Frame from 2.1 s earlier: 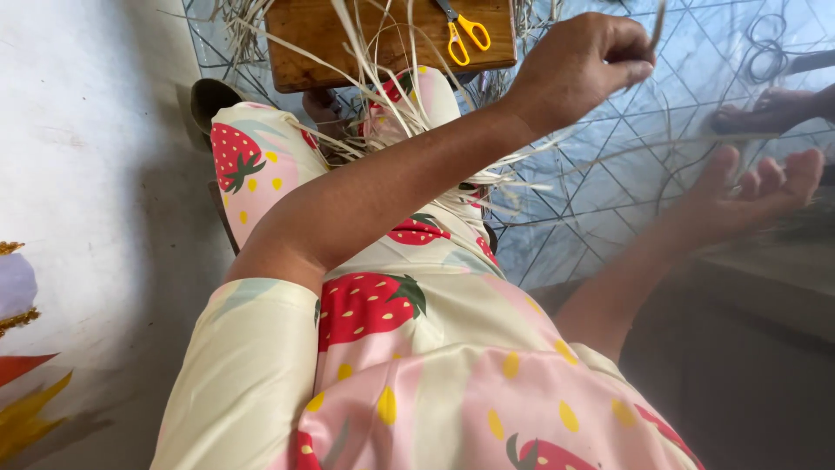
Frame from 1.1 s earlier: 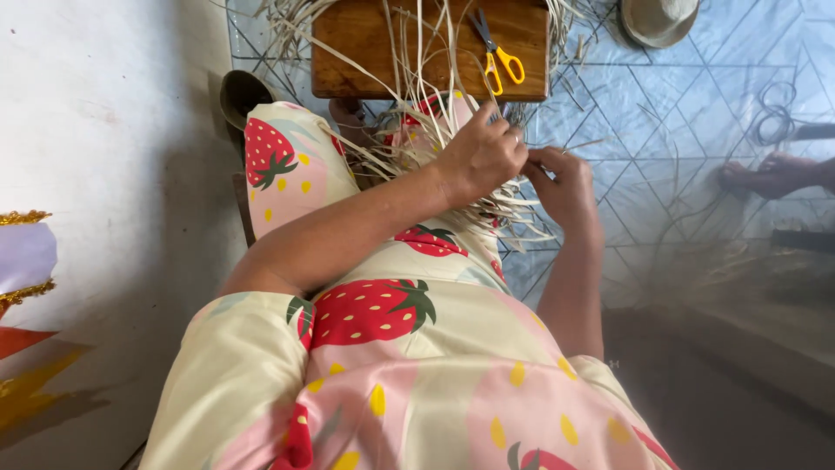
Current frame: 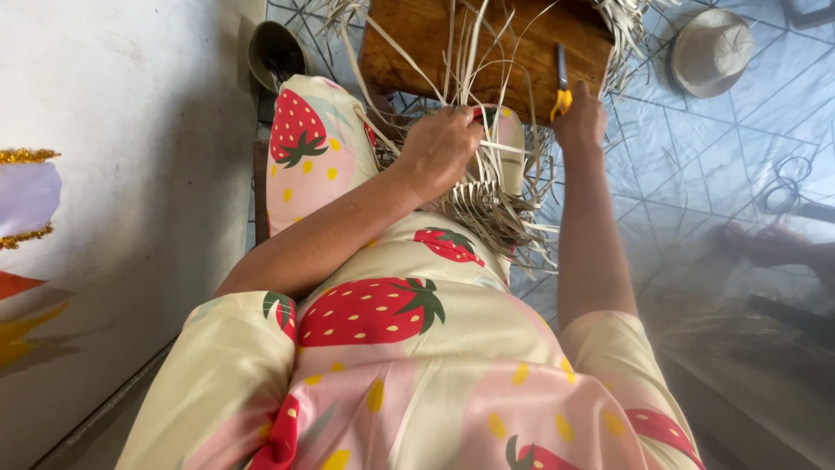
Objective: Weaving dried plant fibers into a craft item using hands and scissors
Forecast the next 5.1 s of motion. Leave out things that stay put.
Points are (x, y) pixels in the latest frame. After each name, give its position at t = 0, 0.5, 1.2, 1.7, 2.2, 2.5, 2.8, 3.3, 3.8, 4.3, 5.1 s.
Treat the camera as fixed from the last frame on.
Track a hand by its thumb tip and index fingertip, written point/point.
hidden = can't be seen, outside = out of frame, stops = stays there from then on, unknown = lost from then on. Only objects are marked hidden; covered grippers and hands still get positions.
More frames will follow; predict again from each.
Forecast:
yellow-handled scissors: (562, 90) (551, 191) (516, 167) (522, 172) (607, 120) (564, 85) (556, 75) (548, 70) stops
partly woven fiber piece: (480, 204) (478, 202) (465, 196) (461, 197) (467, 198) (468, 209) stops
single dried fiber strip: hidden (497, 111) (512, 134) (509, 121) (491, 144) (419, 74) (333, 112) (394, 90) (450, 130) (429, 145) (488, 144)
left hand: (462, 138)/(463, 146) (488, 120)/(486, 119) (501, 140)/(495, 137) (507, 135)/(494, 130) (492, 148)/(484, 148) (421, 60)/(425, 52) (311, 33)/(333, 51) (369, 104)/(378, 76) (385, 137)/(374, 143) (289, 144)/(292, 148) (380, 173)/(382, 173)
right hand: (566, 114)/(573, 93) (580, 222)/(552, 187) (537, 200)/(504, 168) (570, 199)/(532, 171) (604, 118)/(616, 90) (567, 107)/(578, 102) (563, 92)/(570, 92) (540, 97)/(545, 80) (514, 120)/(513, 128) (577, 149)/(583, 158) (622, 125)/(629, 127)

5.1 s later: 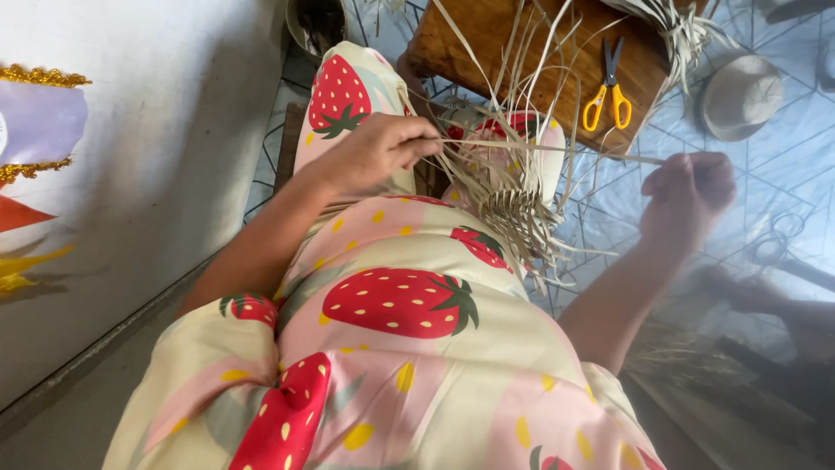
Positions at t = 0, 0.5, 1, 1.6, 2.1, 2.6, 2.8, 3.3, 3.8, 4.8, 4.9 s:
tied bundle of dried fibers: (659, 16) (659, 16) (659, 16) (659, 16) (659, 16) outside outside outside outside (579, 6) (574, 6)
single dried fiber strip: (548, 148) (542, 110) (497, 98) (503, 114) (517, 58) hidden hidden hidden hidden hidden hidden
left hand: (436, 155)/(436, 154) (446, 128)/(453, 116) (423, 107)/(412, 114) (463, 123)/(463, 116) (477, 74)/(500, 61) (471, 84)/(478, 76) (594, 56)/(586, 51) (642, 29)/(628, 33) (638, 31)/(633, 34) (656, 54)/(655, 58) (657, 57)/(654, 63)
right hand: (680, 156)/(687, 160) (632, 98)/(619, 76) (595, 127)/(597, 105) (587, 117)/(571, 111) (625, 63)/(625, 58) (670, 16)/(658, 21) (657, 15)/(663, 15) (599, 35)/(613, 21) (568, 41)/(578, 24) (698, 92)/(707, 83) (686, 90)/(693, 84)

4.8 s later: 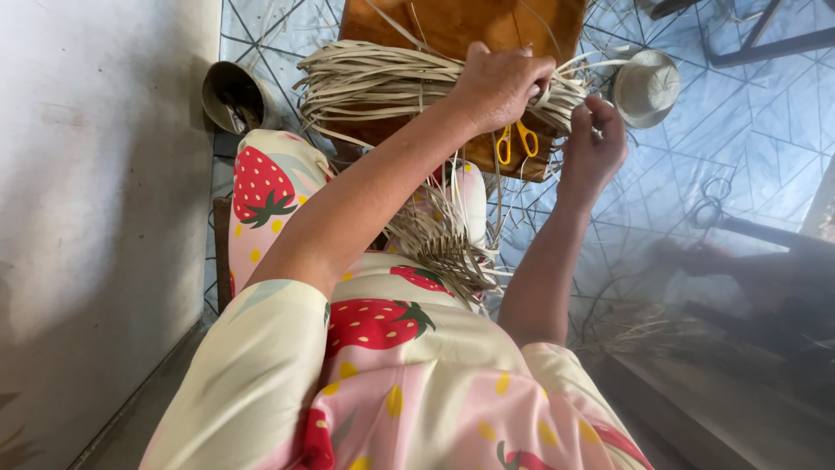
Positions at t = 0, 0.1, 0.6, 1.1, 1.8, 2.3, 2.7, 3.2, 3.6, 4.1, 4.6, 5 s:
tied bundle of dried fibers: (437, 82) (434, 81) (415, 95) (396, 53) (399, 56) (414, 54) (421, 50) (432, 39) (539, 174) stops
single dried fiber strip: hidden hidden hidden hidden hidden hidden hidden hidden hidden (465, 229) (425, 237) (460, 251)
left hand: (536, 85)/(536, 88) (538, 87)/(537, 92) (554, 111)/(544, 116) (339, 81)/(359, 71) (388, 81)/(400, 76) (415, 62)/(419, 60) (413, 52)/(417, 57) (411, 52)/(414, 55) unknown
right hand: (579, 112)/(584, 103) (571, 110)/(575, 105) (539, 131)/(577, 85) (552, 80)/(573, 40) (541, 124)/(536, 77) (531, 164)/(522, 140) (530, 183)/(524, 165) (515, 201)/(510, 190) (519, 199)/(513, 188) (506, 229)/(508, 216) (659, 263)/(672, 254) (461, 267)/(454, 263)

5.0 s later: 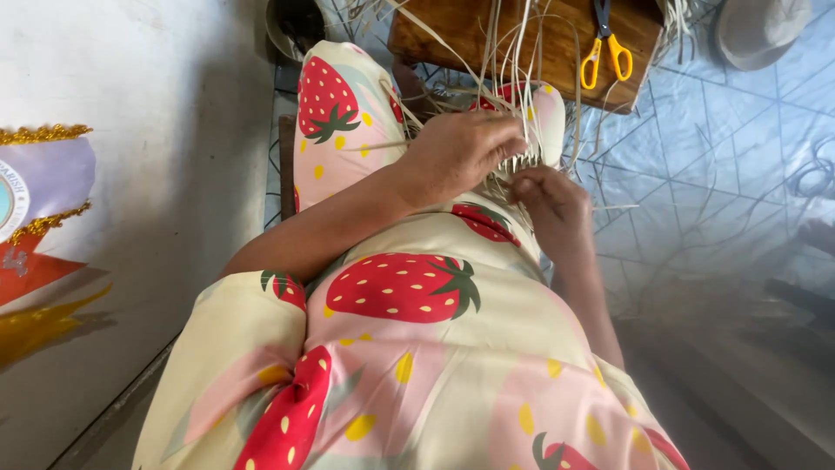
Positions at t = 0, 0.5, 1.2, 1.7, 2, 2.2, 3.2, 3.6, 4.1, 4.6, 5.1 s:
partly woven fiber piece: (517, 171) (513, 181) (514, 178) (516, 179) (487, 175) (485, 175) (512, 185) (508, 186) (506, 186) (505, 181) (513, 188)
single dried fiber strip: (524, 157) (518, 151) (549, 160) (493, 142) (495, 138) (481, 136) (401, 122) (392, 142) (364, 157) (359, 139) (364, 134)
left hand: (518, 144)/(517, 144) (504, 146)/(503, 141) (442, 107)/(437, 113) (451, 85)/(465, 69) (469, 124)/(485, 111) (445, 110)/(461, 97) (330, 104)/(328, 114) (300, 91)/(304, 85) (501, 159)/(484, 161) (498, 151)/(494, 155) (491, 168)/(489, 161)
right hand: (520, 182)/(513, 178) (525, 164)/(520, 153) (668, 174)/(662, 167) (559, 162)/(551, 165) (500, 152)/(493, 147) (496, 159)/(491, 161) (521, 159)/(520, 149) (517, 161)/(519, 152) (510, 160)/(516, 154) (509, 154)/(515, 149) (502, 130)/(505, 129)

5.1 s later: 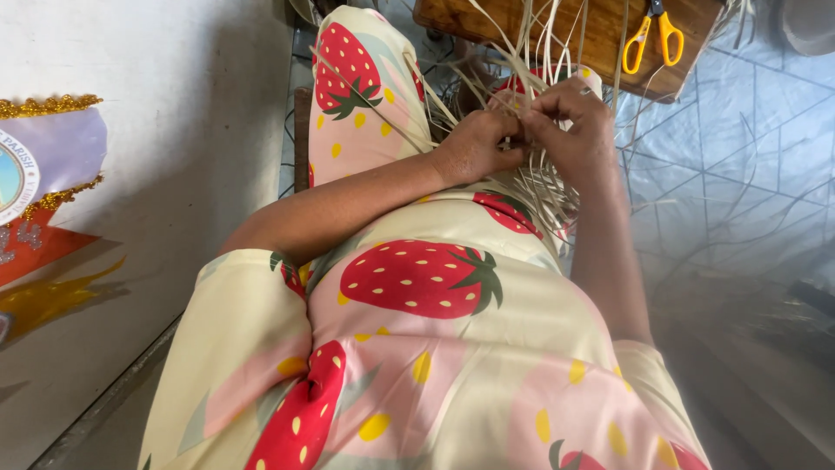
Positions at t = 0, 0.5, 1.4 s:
left hand: (517, 159)/(514, 151) (517, 150)/(516, 153) (517, 145)/(521, 135)

